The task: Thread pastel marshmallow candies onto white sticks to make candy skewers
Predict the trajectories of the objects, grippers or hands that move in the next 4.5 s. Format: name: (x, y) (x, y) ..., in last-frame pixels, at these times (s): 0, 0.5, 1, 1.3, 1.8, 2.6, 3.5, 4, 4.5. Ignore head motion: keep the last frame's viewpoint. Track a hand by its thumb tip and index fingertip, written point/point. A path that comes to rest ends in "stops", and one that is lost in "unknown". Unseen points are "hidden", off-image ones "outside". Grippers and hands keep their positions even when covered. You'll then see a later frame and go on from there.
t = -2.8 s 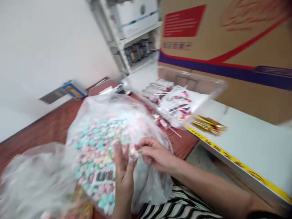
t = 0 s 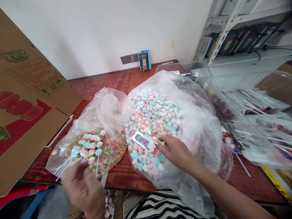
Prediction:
clear printed candy wrapper: (145, 143) (146, 139) (146, 136) (147, 136) (147, 136) (149, 137) (148, 141) outside outside
left hand: (93, 167)/(76, 162) (152, 150)/(154, 154) (150, 137)/(150, 134) (155, 135)/(154, 133) (154, 135)/(156, 138) (154, 135)/(153, 137) (145, 133)/(147, 139) (36, 214)/(51, 216) (32, 210)/(42, 212)
right hand: (160, 144)/(158, 142) (159, 139)/(155, 141) (159, 138)/(158, 142) (162, 137)/(162, 140) (162, 135)/(168, 148) (162, 138)/(158, 141) (162, 147)/(161, 141) (82, 169)/(87, 174) (84, 161)/(84, 165)

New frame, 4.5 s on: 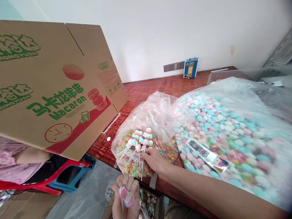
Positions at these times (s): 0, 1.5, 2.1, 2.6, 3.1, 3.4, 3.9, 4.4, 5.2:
clear printed candy wrapper: (126, 196) (222, 143) (233, 135) (235, 137) (240, 139) (240, 137) (237, 136) (240, 129) (240, 136)
pastel marshmallow skewer: (146, 141) (262, 165) (266, 172) (254, 164) (242, 153) (241, 151) (244, 151) stops
left hand: (116, 182)/(120, 188) (229, 131)/(218, 136) (237, 128)/(238, 131) (236, 129)/(241, 132) (240, 129)/(242, 131) (248, 131)/(247, 133) (250, 133)/(252, 137) (249, 130)/(257, 139) (244, 125)/(244, 124)
right hand: (141, 154)/(143, 159) outside outside outside outside outside outside/(288, 189) outside/(288, 189) outside/(282, 182)

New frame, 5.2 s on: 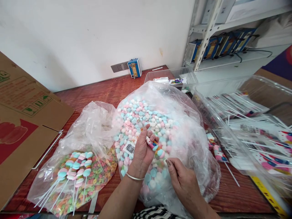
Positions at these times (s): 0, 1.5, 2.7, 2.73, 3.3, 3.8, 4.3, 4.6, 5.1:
clear printed candy wrapper: (145, 137) (152, 138) (155, 136) (155, 136) (151, 138) (155, 136) (157, 138) (159, 132) (159, 135)
pastel marshmallow skewer: (153, 145) (157, 144) (160, 144) (160, 144) (155, 144) (158, 141) (159, 141) (161, 138) (162, 140)
left hand: (146, 127)/(149, 125) (151, 128)/(155, 131) (157, 129)/(162, 132) (157, 129)/(162, 132) (151, 125)/(151, 126) (156, 131)/(159, 131) (160, 131)/(163, 137) (164, 134)/(168, 135) (161, 131)/(166, 132)
right hand: (170, 164)/(166, 164) (168, 165)/(164, 156) (172, 155)/(167, 161) (172, 155)/(167, 161) (167, 169)/(161, 171) (174, 159)/(167, 167) (174, 166)/(170, 157) (176, 162)/(171, 162) (175, 161)/(171, 164)

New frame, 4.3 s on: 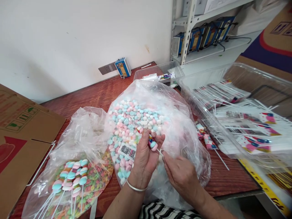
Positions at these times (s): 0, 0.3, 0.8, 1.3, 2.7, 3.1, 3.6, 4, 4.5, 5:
clear printed candy wrapper: (146, 136) (147, 130) (148, 134) (153, 128) (165, 132) (162, 129) (147, 134) (150, 133) (152, 132) (161, 126)
pastel marshmallow skewer: (149, 139) (151, 136) (152, 137) (154, 132) (164, 135) (162, 132) (149, 135) (151, 135) (153, 134) (162, 129)
left hand: (149, 130)/(152, 134) (151, 132)/(156, 132) (150, 129)/(155, 130) (161, 139)/(161, 131) (164, 141)/(160, 133) (165, 146)/(162, 132) (154, 129)/(152, 131) (140, 125)/(147, 124) (164, 133)/(163, 130) (171, 144)/(176, 147)
right hand: (166, 161)/(161, 153) (167, 157)/(163, 158) (166, 156)/(163, 159) (166, 151)/(159, 160) (166, 149)/(164, 154) (168, 146)/(168, 148) (168, 157)/(168, 165) (168, 155)/(169, 165) (167, 151)/(165, 157) (170, 149)/(166, 156)

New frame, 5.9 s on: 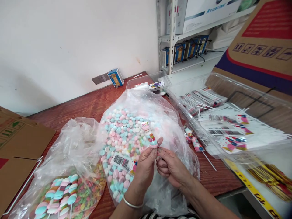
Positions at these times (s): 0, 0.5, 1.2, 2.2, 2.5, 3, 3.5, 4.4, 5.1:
clear printed candy wrapper: (150, 136) (152, 144) (164, 155) (171, 149) (170, 148) (167, 144) (164, 143) (167, 144) (166, 143)
pastel marshmallow skewer: (151, 138) (152, 147) (163, 157) (170, 149) (169, 148) (166, 146) stops
gold twist tie: hidden hidden hidden (166, 158) (169, 153) (164, 160) (158, 151) (160, 153) (160, 153)
left hand: (157, 149)/(162, 147) (156, 156)/(155, 156) (161, 166)/(162, 170) (158, 158)/(163, 164) (157, 157)/(160, 153) (155, 156)/(161, 149) (154, 153)/(155, 144) (155, 155)/(154, 141) (156, 156)/(157, 151)
right hand: (157, 148)/(158, 157) (175, 169)/(174, 173) (196, 153)/(192, 151) (166, 164)/(167, 169) (170, 158)/(171, 161) (164, 157)/(164, 159) (161, 155)/(163, 164) stops

